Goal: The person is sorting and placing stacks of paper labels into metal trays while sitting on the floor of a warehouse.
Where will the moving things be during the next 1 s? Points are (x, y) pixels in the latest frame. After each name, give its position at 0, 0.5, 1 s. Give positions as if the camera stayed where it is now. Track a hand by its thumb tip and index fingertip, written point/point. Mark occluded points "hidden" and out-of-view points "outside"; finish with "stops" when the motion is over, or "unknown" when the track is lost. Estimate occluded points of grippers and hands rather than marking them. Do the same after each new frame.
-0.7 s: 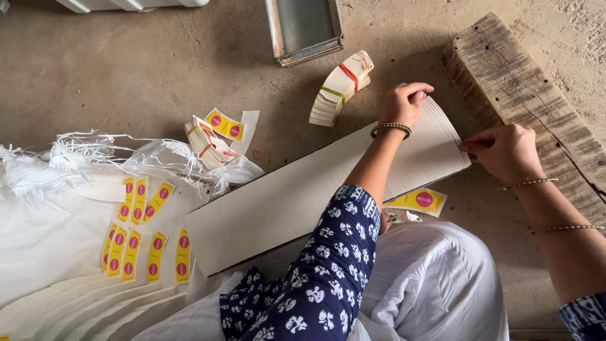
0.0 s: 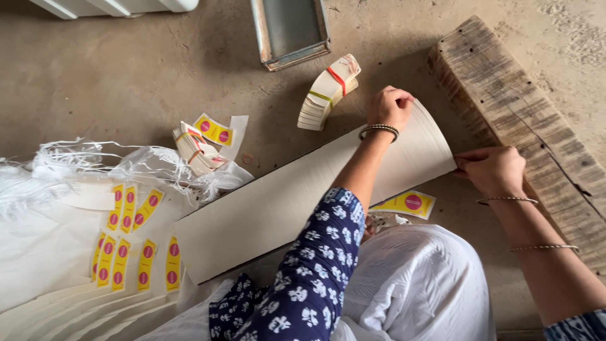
long board covered with overlapping white paper labels: (311, 194) (312, 195) (334, 183)
left hand: (407, 97)/(410, 100) (407, 108)/(419, 107) (198, 234)/(189, 246)
right hand: (460, 162)/(460, 158) (453, 156)/(456, 148) (443, 131)/(443, 129)

